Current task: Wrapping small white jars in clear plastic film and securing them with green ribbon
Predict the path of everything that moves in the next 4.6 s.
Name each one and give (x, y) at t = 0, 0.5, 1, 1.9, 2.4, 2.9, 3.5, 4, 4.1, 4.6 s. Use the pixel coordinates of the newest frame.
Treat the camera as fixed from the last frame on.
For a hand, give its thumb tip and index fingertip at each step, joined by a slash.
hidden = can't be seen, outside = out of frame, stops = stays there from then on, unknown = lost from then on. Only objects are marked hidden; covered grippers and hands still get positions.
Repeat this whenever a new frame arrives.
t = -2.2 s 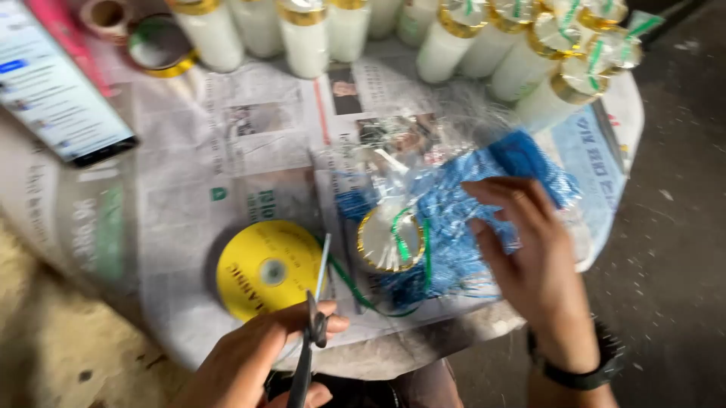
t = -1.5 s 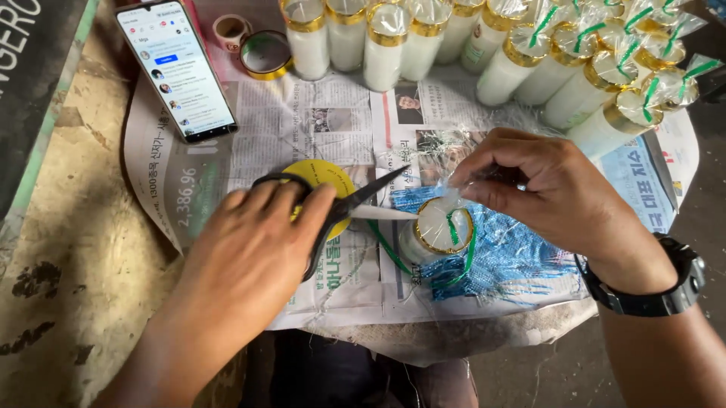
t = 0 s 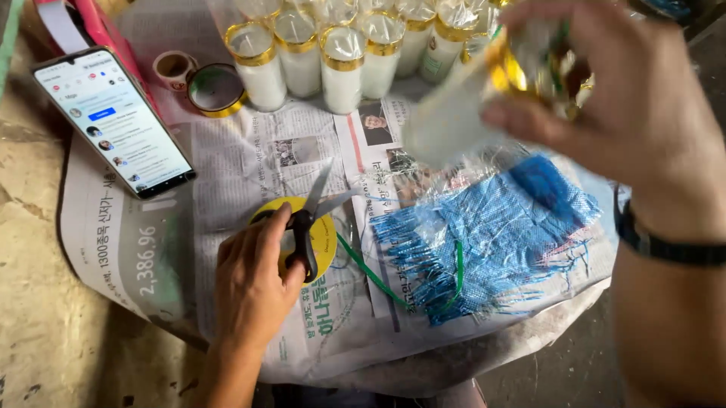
black-handled scissors: (303, 220) (301, 217) (308, 222) (264, 210) (224, 246) (234, 239) (253, 215) (250, 224) (250, 226) (247, 235)
wrapped white jar with gold rim: (471, 102) (426, 84) (445, 79) stops
wrapped white jar with gold rim: hidden hidden hidden (490, 62) (421, 154) (421, 154) (421, 154) (421, 154) (421, 154) (451, 259)
thin clear plastic strip: hidden hidden hidden hidden hidden hidden hidden (349, 296) (91, 174) hidden
left hand: (287, 253)/(285, 209) (288, 241)/(277, 204) (287, 246)/(275, 205) (292, 242)/(229, 211) (222, 305)/(203, 258) (205, 278)/(212, 272) (239, 260)/(219, 221) (233, 183)/(269, 168) (189, 164)/(218, 153) (311, 223)/(332, 244)
right hand: (492, 105)/(515, 25) (415, 90)/(427, 35) (469, 4)/outside (551, 43)/(549, 45) (471, 88)/(477, 80) (232, 173)/(229, 159) (306, 46)/(319, 64) (592, 88)/(582, 81) (491, 134)/(536, 97) (458, 299)/(456, 213)

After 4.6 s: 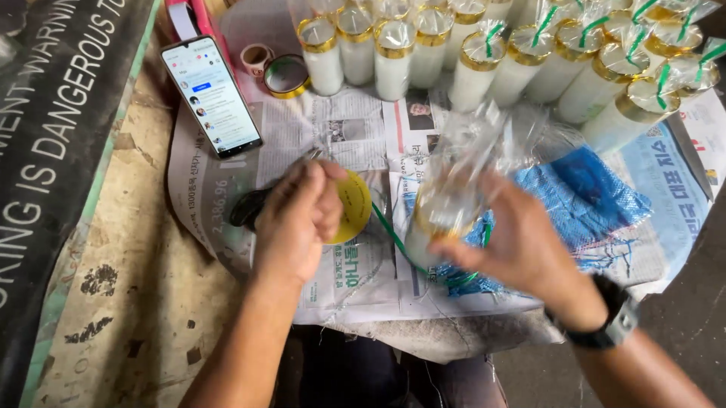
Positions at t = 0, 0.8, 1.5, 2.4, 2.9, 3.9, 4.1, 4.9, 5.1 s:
wrapped white jar with gold rim: (442, 224) (437, 256) (450, 265) (444, 264) (441, 248) (435, 220) (444, 233) (463, 205) (429, 241)
left hand: (314, 169)/(331, 190) (431, 258)/(420, 235) (438, 241)/(433, 245) (428, 240)/(427, 238) (381, 216)/(393, 219) (425, 142)/(406, 157) (460, 162)/(439, 168) (418, 261)/(427, 279) (477, 312)/(503, 312)
right hand: (430, 246)/(443, 176) (439, 243)/(433, 232) (463, 270)/(448, 236) (448, 259)/(441, 251) (469, 223)/(457, 220) (466, 188)/(441, 190) (472, 197)/(446, 193) (471, 180)/(472, 162) (500, 236)/(491, 231)

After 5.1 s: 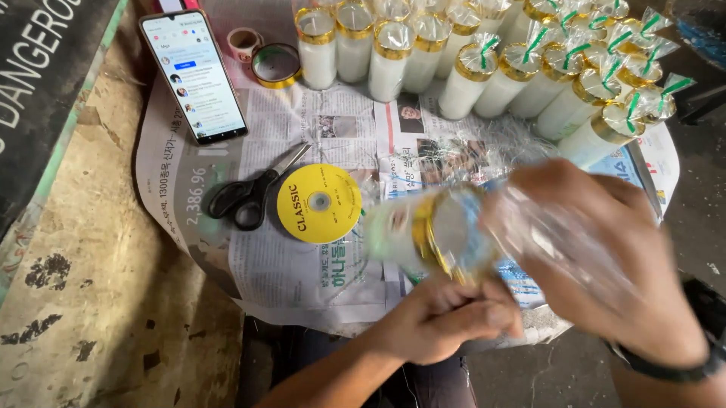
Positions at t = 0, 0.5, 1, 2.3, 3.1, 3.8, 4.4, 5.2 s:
wrapped white jar with gold rim: (431, 232) (494, 263) (484, 253) (482, 253) (476, 258) (482, 264) (488, 269) (489, 264)
left hand: (475, 302)/(498, 302) (433, 284)/(433, 294) (489, 272)/(487, 263) (484, 302)/(474, 301) (415, 240)/(413, 235) (500, 252)/(496, 260) (515, 231)/(501, 231) (499, 255)/(483, 252)
right hand: (510, 226)/(503, 221) (532, 287)/(525, 255) (469, 230)/(471, 255) (536, 279)/(526, 266) (490, 258)/(485, 256) (491, 244)/(480, 241) (515, 260)/(510, 254) (519, 272)/(520, 270)

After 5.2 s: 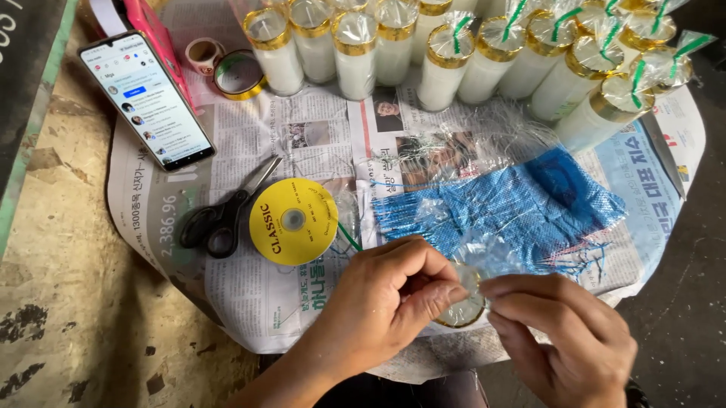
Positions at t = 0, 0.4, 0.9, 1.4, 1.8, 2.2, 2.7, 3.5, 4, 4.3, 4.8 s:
black-handled scissors: (234, 204) (234, 204) (234, 204) (234, 204) (234, 204) (234, 204) (234, 204) (234, 204) (234, 204) (227, 203) (216, 193)
wrapped white jar with gold rim: (456, 300) (440, 293) (440, 293) (444, 300) (448, 303) (452, 305) (455, 304) (440, 293) stops
thin clear plastic strip: hidden (473, 326) (468, 338) (461, 353) (454, 368) hidden hidden (479, 301) hidden hidden hidden
left hand: (465, 291)/(450, 285) (437, 243)/(409, 248) (379, 244)/(377, 255) (443, 261)/(438, 269) (460, 308)/(462, 301) (471, 273)/(453, 263) (465, 284)/(459, 287) (431, 255)/(394, 252) (361, 209)/(346, 199) (222, 231)/(201, 203) (204, 235)/(194, 194)
right hand: (494, 306)/(495, 303) (490, 357)/(499, 375) (566, 390)/(547, 328) (469, 338)/(462, 323) (464, 295)/(457, 273) (483, 294)/(478, 281) (486, 305)/(494, 280) (510, 338)/(511, 363) (519, 334)/(517, 350) (482, 314)/(491, 319) (422, 285)/(415, 273)

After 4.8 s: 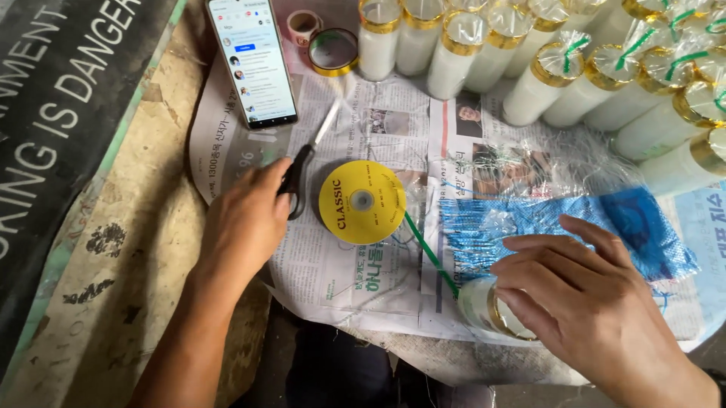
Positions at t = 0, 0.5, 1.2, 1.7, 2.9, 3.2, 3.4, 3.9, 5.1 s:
black-handled scissors: (302, 162) (353, 199) (459, 283) (434, 243) (317, 181) stops
wrapped white jar with gold rim: (499, 307) (499, 307) (499, 307) (499, 307) (564, 282) (563, 272) (588, 266) (529, 298) (558, 286)
green ribbon strand: (438, 265) (438, 265) (438, 265) (438, 265) (475, 325) (516, 325) (523, 330) (443, 194) (548, 196)
left hand: (286, 200)/(286, 159) (363, 256)/(360, 202) (407, 302)/(455, 254) (404, 250)/(413, 226) (468, 299)/(469, 288) (488, 336)/(480, 316) (500, 325)/(492, 318) (439, 199)/(438, 200) (536, 186)/(520, 192)
right hand: (505, 295)/(503, 281) (558, 309)/(555, 293) (596, 323)/(587, 305) (711, 329)/(697, 308) (557, 318)/(584, 259) (549, 298)/(588, 268) (575, 294)/(632, 295) (519, 342)/(533, 266) (582, 205)/(569, 199)

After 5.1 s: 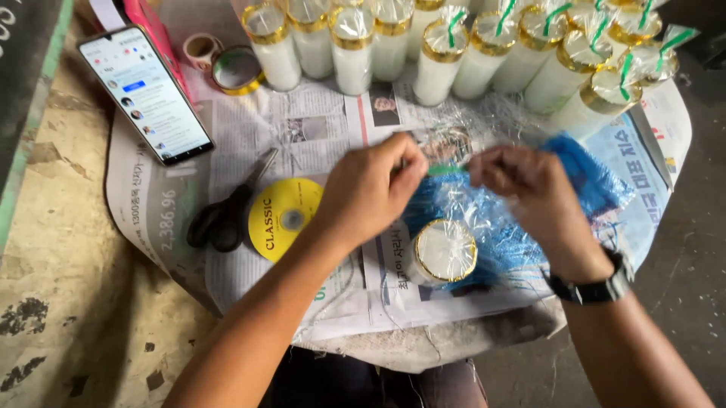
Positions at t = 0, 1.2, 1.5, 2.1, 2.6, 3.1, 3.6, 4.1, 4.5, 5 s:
black-handled scissors: (236, 202) (236, 202) (236, 202) (236, 202) (236, 202) (236, 202) (236, 202) (236, 202) (225, 201) (320, 249)
wrapped white jar with gold rim: (440, 253) (440, 253) (440, 253) (440, 253) (440, 253) (432, 252) (401, 238) (381, 246) (405, 252) (405, 255)
green ribbon strand: (445, 170) (456, 243) (460, 247) (463, 247) (450, 257) (444, 265) (447, 260) (420, 286) stops
left hand: (427, 164)/(416, 173) (451, 242)/(448, 243) (462, 238)/(443, 235) (456, 243)/(450, 245) (418, 273)/(405, 270) (436, 283)/(415, 274) (459, 302)/(428, 309) (333, 255)/(313, 233) (196, 234)/(206, 197) (282, 295)/(308, 256)
right hand: (482, 171)/(470, 168) (466, 250)/(470, 251) (474, 243)/(474, 247) (476, 254)/(478, 253) (515, 246)/(516, 237) (466, 248)/(446, 243) (460, 223)/(436, 230) (445, 250)/(428, 218) (418, 279)/(441, 229) (445, 275)/(465, 259)

